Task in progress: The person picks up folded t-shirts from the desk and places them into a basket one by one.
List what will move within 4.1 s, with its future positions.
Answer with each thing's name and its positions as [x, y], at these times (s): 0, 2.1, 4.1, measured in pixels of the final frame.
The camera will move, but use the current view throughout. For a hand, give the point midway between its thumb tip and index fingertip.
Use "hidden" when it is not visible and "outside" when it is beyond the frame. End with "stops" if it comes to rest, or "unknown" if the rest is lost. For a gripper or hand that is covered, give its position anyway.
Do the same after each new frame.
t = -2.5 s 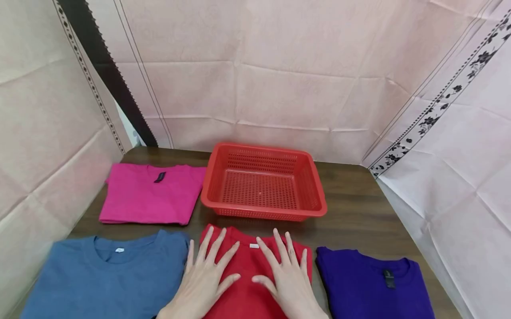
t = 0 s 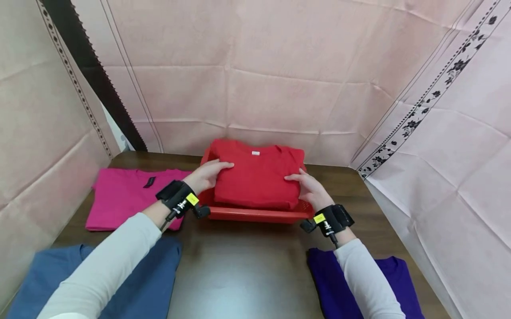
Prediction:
red folded t-shirt: [258, 177] [256, 198] [256, 198]
purple folded t-shirt: [383, 284] [383, 284] [255, 177]
left hand: [229, 162] [312, 267] [222, 164]
right hand: [288, 169] [412, 279] [283, 176]

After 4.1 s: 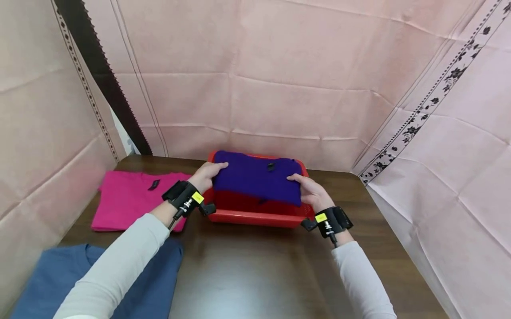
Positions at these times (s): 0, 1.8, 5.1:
purple folded t-shirt: [257, 178] [254, 194] [254, 194]
blue folded t-shirt: [116, 288] [116, 288] [235, 178]
left hand: [226, 166] [208, 205] [202, 171]
right hand: [284, 178] [230, 221] [275, 173]

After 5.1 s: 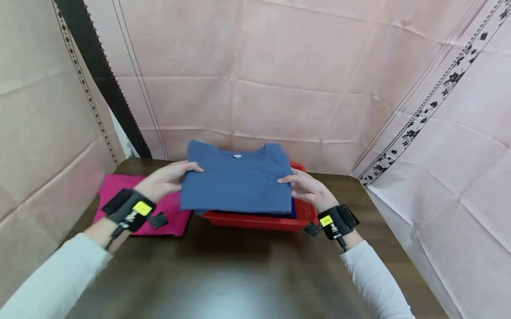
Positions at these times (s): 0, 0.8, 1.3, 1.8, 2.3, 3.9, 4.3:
blue folded t-shirt: [237, 180] [259, 196] [254, 197] stops
pink folded t-shirt: [144, 204] [144, 204] [144, 204] [144, 204] [144, 204] [145, 292] [143, 290]
left hand: [204, 173] [224, 176] [233, 205] [232, 205] [169, 187] [137, 296] [73, 273]
right hand: [277, 175] [289, 182] [272, 207] [266, 204] [175, 200] unknown

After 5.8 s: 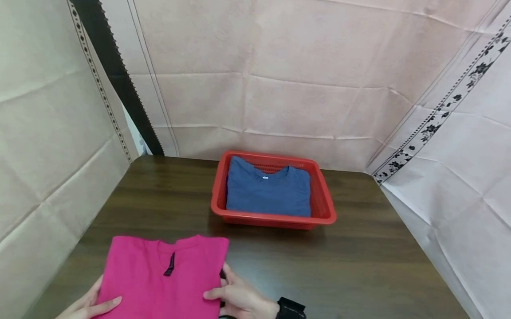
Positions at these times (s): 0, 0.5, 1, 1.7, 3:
pink folded t-shirt: [161, 285] [158, 287] [167, 264] [258, 175] [267, 192]
right hand: [207, 276] [207, 270] [224, 237] [296, 173] [281, 200]

